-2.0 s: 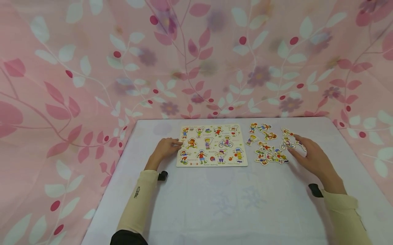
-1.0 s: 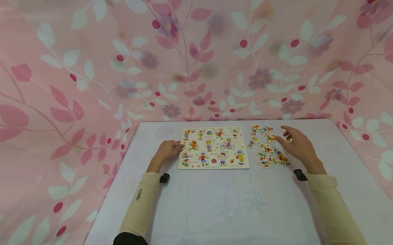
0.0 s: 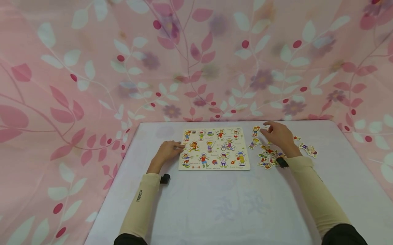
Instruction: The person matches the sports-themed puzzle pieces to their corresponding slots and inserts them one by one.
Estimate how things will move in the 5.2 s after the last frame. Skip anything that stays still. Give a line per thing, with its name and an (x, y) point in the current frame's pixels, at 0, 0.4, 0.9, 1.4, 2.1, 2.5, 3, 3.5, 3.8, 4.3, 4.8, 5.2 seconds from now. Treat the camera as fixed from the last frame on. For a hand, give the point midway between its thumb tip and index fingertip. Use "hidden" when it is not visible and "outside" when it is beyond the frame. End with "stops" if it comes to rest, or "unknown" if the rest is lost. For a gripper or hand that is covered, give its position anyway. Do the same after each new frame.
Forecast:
puzzle piece of child in orange top and blue trousers: (255, 131) (255, 131) (255, 132) (255, 132) (254, 132) (251, 130) (241, 127) (228, 128) (220, 127) (210, 128) (199, 130) (191, 131)
right hand: (262, 128) (257, 130) (256, 132) (255, 133) (255, 132) (251, 130) (239, 128) (226, 129) (218, 129) (207, 130) (196, 131) (189, 132)

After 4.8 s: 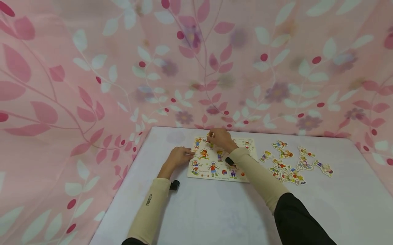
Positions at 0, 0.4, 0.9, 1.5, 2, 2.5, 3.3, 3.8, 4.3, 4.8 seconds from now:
puzzle piece of child in orange top and blue trousers: (211, 137) (202, 138) (197, 142) stops
right hand: (207, 138) (201, 138) (196, 140) (196, 142) (196, 143) (196, 144) (198, 138) (201, 134) (201, 134) (205, 135)

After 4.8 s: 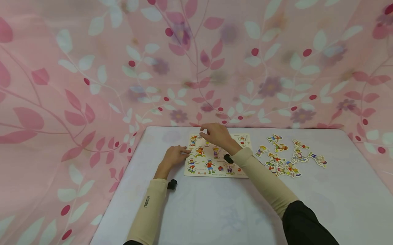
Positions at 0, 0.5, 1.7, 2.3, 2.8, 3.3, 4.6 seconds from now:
right hand: (199, 133) (204, 138) (219, 141) (230, 142) (244, 144) (255, 146) (277, 163)

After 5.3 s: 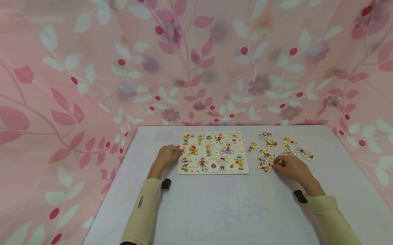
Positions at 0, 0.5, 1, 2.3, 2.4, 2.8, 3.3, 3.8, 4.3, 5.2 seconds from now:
puzzle piece of child in green top: (274, 165) (274, 164) (273, 164) (271, 162) (270, 161) (264, 158) (256, 153) (248, 149) (239, 146) (223, 141)
right hand: (273, 167) (275, 168) (275, 168) (272, 165) (270, 164) (264, 161) (256, 157) (248, 153) (239, 149) (222, 143)

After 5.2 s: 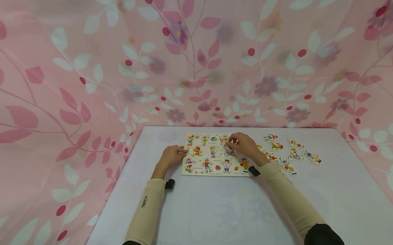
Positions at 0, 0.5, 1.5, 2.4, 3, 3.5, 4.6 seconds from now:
puzzle piece of child in green top: (228, 142) (220, 140) (209, 138) (204, 140) stops
right hand: (227, 145) (218, 142) (207, 139) (203, 140) (203, 141) (203, 140) (208, 131)

